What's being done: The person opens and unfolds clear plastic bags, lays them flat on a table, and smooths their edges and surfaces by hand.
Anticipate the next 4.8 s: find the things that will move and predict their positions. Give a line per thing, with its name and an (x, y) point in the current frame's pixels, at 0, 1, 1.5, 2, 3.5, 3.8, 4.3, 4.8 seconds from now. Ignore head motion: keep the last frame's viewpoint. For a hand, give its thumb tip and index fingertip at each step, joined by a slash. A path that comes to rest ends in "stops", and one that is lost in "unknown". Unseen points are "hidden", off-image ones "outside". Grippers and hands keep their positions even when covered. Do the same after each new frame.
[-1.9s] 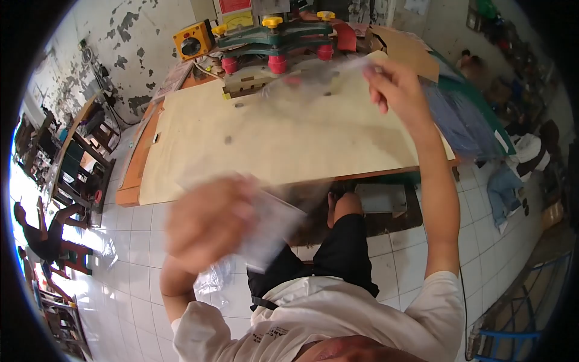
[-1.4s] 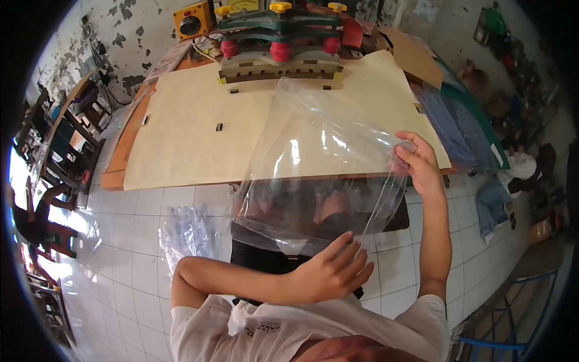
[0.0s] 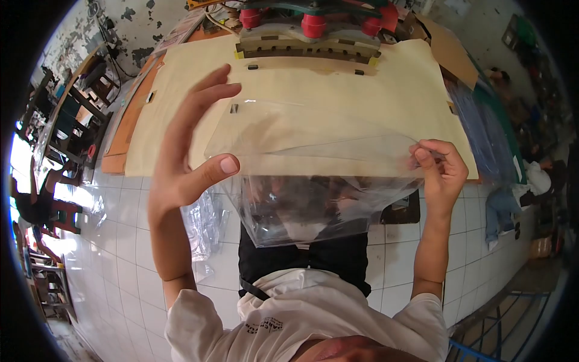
clear plastic bag: (308, 170) (296, 184) (261, 198) (309, 215) (319, 220) (311, 220) (276, 184) (277, 167)
left hand: (240, 173)/(233, 84) (323, 116)/(314, 119) (319, 177)/(328, 171) (400, 267)/(391, 260) (392, 284)/(387, 275) (394, 279)/(389, 273) (357, 178)/(357, 168) (372, 158)/(365, 147)
right hand: (420, 148)/(420, 142) (389, 158)/(396, 146) (361, 219)/(358, 201) (351, 230)/(317, 201) (288, 209)/(296, 182) (303, 217)/(273, 200) (386, 208)/(331, 227) (399, 147)/(391, 138)

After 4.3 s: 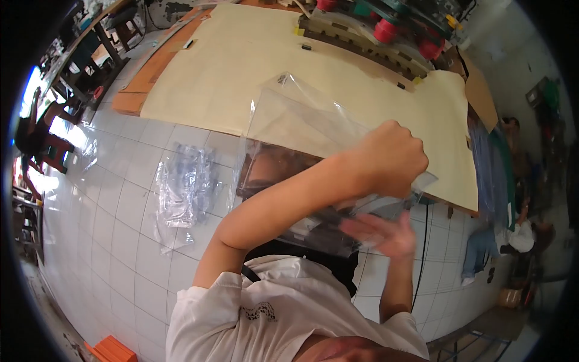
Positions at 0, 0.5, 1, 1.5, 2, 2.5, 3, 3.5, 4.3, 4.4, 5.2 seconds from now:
clear plastic bag: (317, 163) (321, 147) (367, 164) (376, 165) (374, 171) (342, 178) (339, 164) (281, 163) (326, 193) (327, 195) (333, 197)
left hand: (396, 178)/(396, 169) (414, 163)/(409, 152) (396, 169)/(390, 38) (338, 209)/(343, 131) (307, 226)/(331, 149) (377, 167)/(392, 132) (373, 129)/(373, 125) (383, 190)/(387, 179) (408, 287)/(403, 280) (409, 288)/(404, 281) (408, 297)/(403, 288)
right hand: (409, 211)/(357, 218) (434, 161)/(427, 152) (465, 165)/(460, 159) (473, 187)/(471, 177) (471, 183)/(466, 175) (404, 157)/(399, 149) (397, 179)/(400, 172) (391, 197)/(373, 175) (304, 199)/(301, 163) (299, 202)/(297, 160) (286, 198)/(288, 151)

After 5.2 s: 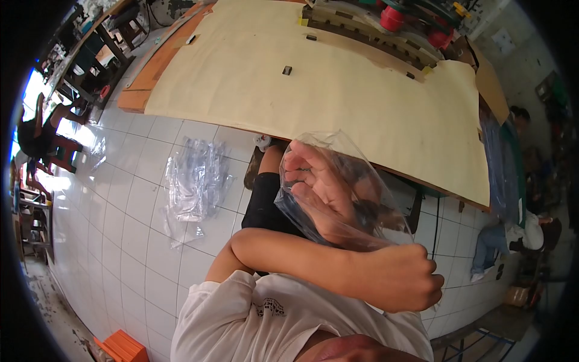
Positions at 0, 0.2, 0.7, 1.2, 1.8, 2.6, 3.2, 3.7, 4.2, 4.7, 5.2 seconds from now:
clear plastic bag: (340, 192) (341, 195) (317, 179) (329, 169) (377, 165) (378, 156) (382, 162) (381, 159) (377, 162) (381, 169) (379, 174)
left hand: (416, 296)/(411, 288) (415, 298)/(410, 290) (414, 222)/(411, 208) (415, 197)/(430, 173) (321, 120)/(322, 111) (325, 90)/(321, 71) (329, 154)/(311, 136) (327, 148)/(309, 143) (314, 171)/(316, 132) (315, 164)/(314, 134) (320, 130)/(323, 123)
right hand: (291, 193)/(292, 144) (292, 193)/(289, 147) (379, 238)/(345, 235) (447, 188)/(441, 170) (479, 173)/(472, 162) (477, 161)/(468, 152) (474, 172)/(466, 163) (473, 173)/(464, 163) (475, 175)/(468, 165) (479, 180)/(471, 169) (475, 180)/(469, 171)

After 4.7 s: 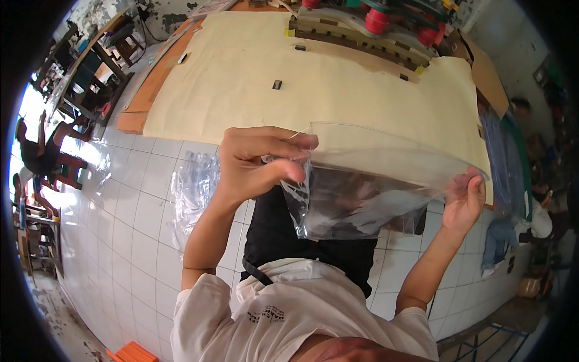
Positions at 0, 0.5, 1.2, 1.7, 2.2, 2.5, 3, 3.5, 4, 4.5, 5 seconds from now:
left hand: (301, 183)/(301, 152) (305, 148)/(310, 140) (316, 138)/(307, 108) (311, 123)/(313, 127) (314, 129)/(310, 125) (314, 164)/(307, 140) (307, 165)/(299, 149) (329, 153)/(311, 110) (324, 152)/(318, 129) (324, 151)/(316, 125) (315, 147)/(318, 150)
right hand: (478, 181)/(470, 170) (475, 181)/(468, 172) (476, 176)/(468, 166) (475, 173)/(463, 165) (475, 166)/(464, 162) (484, 172)/(475, 166) (486, 177)/(478, 174) (479, 173)/(472, 168) (479, 175)/(473, 168) (480, 177)/(475, 171) (484, 182)/(477, 177)

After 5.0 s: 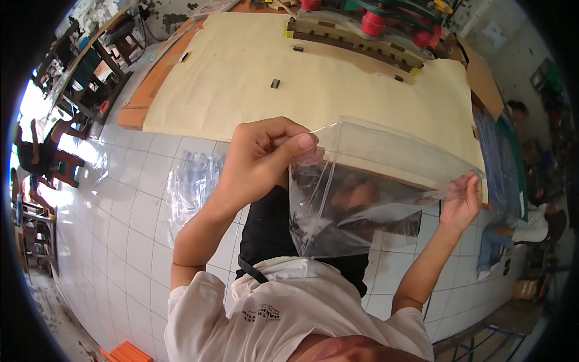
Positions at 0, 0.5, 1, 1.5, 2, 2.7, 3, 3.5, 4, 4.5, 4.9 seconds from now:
clear plastic bag: (371, 186) (375, 191) (380, 180) (380, 177) (441, 56) (395, 148) (394, 150) (394, 151) (400, 146) (396, 149) (388, 151)
left hand: (311, 141)/(313, 144) (332, 151)/(328, 142) (314, 142)/(312, 136) (297, 136)/(298, 134) unknown
right hand: (477, 179)/(470, 175) (471, 166)/(460, 161) (467, 157)/(453, 154) (471, 145)/(451, 146) unknown

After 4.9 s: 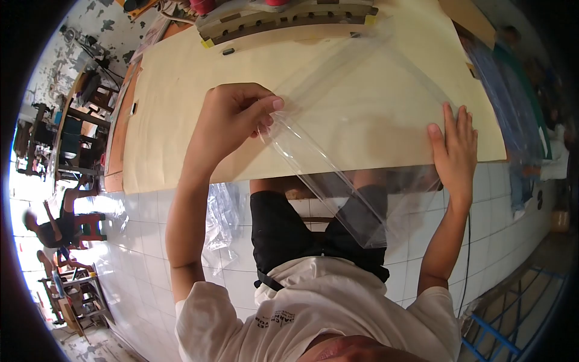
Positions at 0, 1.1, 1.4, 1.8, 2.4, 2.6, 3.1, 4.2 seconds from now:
clear plastic bag: (357, 138) (368, 164) (340, 182) (306, 197) (290, 191) (288, 193) (305, 192) (305, 186)
left hand: (278, 100)/(275, 109) (275, 180)/(267, 156) (238, 199)/(226, 195) (193, 205)/(201, 186) (208, 177)/(216, 169) (199, 173)/(206, 170) (227, 212)/(218, 198) (196, 180)/(198, 170)
right hand: (430, 127)/(448, 105) (406, 39)/(387, 37) (442, 91)/(429, 93) (468, 130)/(456, 121) (455, 129)/(444, 124) (463, 133)/(451, 125) (480, 160)/(477, 142) (469, 136)/(465, 122)

